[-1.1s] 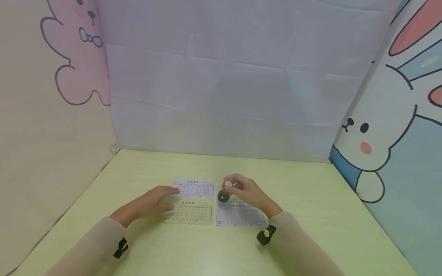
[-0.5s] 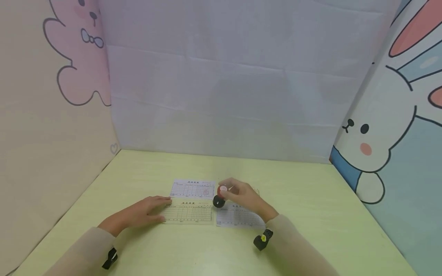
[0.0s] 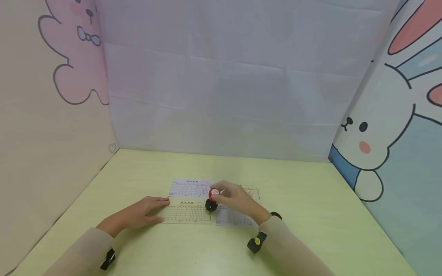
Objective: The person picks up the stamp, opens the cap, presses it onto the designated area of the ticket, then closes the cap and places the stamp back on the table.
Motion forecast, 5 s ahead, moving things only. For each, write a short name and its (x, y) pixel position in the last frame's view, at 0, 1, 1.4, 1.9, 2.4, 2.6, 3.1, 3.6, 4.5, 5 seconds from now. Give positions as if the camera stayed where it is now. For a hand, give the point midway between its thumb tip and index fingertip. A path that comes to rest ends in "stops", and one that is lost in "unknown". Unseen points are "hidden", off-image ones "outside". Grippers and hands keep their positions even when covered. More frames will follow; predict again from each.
red-handled stamp with black base: (213, 199) (200, 207) stops
right hand: (209, 193) (195, 201) (195, 202) stops

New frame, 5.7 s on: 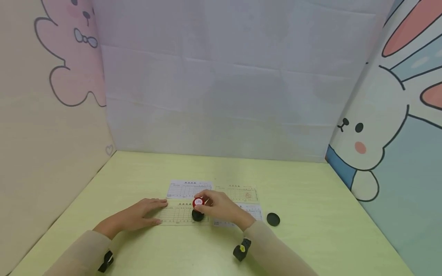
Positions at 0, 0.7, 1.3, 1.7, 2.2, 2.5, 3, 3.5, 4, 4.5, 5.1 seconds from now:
red-handled stamp with black base: (198, 208) (205, 201) (216, 197) (224, 196) (234, 196) (241, 198) (249, 202) (254, 208) (254, 211) stops
left hand: (164, 212) (164, 211) (168, 204) (183, 204) (205, 207) (213, 213) (218, 217) stops
right hand: (193, 203) (200, 196) (212, 192) (220, 191) (231, 192) (237, 193) (246, 197) (250, 203) (250, 205) stops

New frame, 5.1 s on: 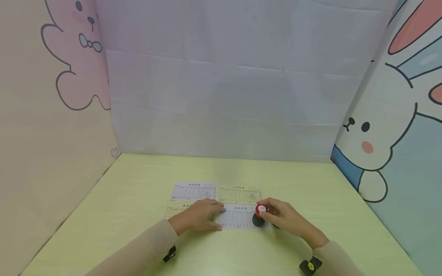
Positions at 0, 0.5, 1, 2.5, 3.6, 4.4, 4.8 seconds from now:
red-handled stamp with black base: (260, 214) (260, 214) (260, 214) (260, 214) (260, 214) (263, 210) (265, 207)

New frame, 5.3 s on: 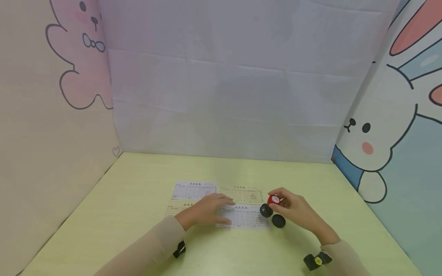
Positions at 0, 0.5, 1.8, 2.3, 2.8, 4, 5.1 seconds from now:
red-handled stamp with black base: (270, 205) (280, 203) (309, 204) (309, 205) (309, 205) (295, 197) (271, 199)
round black stamp cap: (278, 221) (278, 221) (278, 221) (278, 221) (278, 221) (265, 200) (254, 198)
left hand: (233, 213) (245, 211) (277, 218) (280, 223) (280, 223) (267, 203) (257, 199)
right hand: (268, 201) (279, 197) (311, 196) (311, 196) (310, 197) (299, 193) (278, 197)

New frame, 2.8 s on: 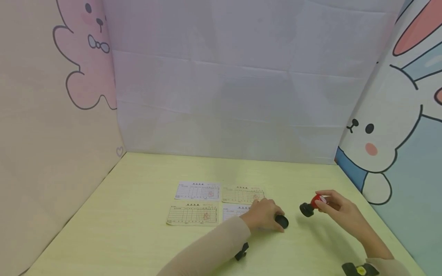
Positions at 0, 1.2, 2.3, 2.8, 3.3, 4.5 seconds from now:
red-handled stamp with black base: (313, 205) (299, 198) (275, 199) (273, 200) (272, 199) (271, 194)
round black stamp cap: (282, 222) (269, 201) (258, 198) (259, 198) (259, 197) (259, 193)
left hand: (284, 224) (271, 204) (261, 200) (262, 199) (261, 198) (260, 194)
right hand: (314, 197) (303, 193) (282, 198) (279, 198) (277, 197) (277, 191)

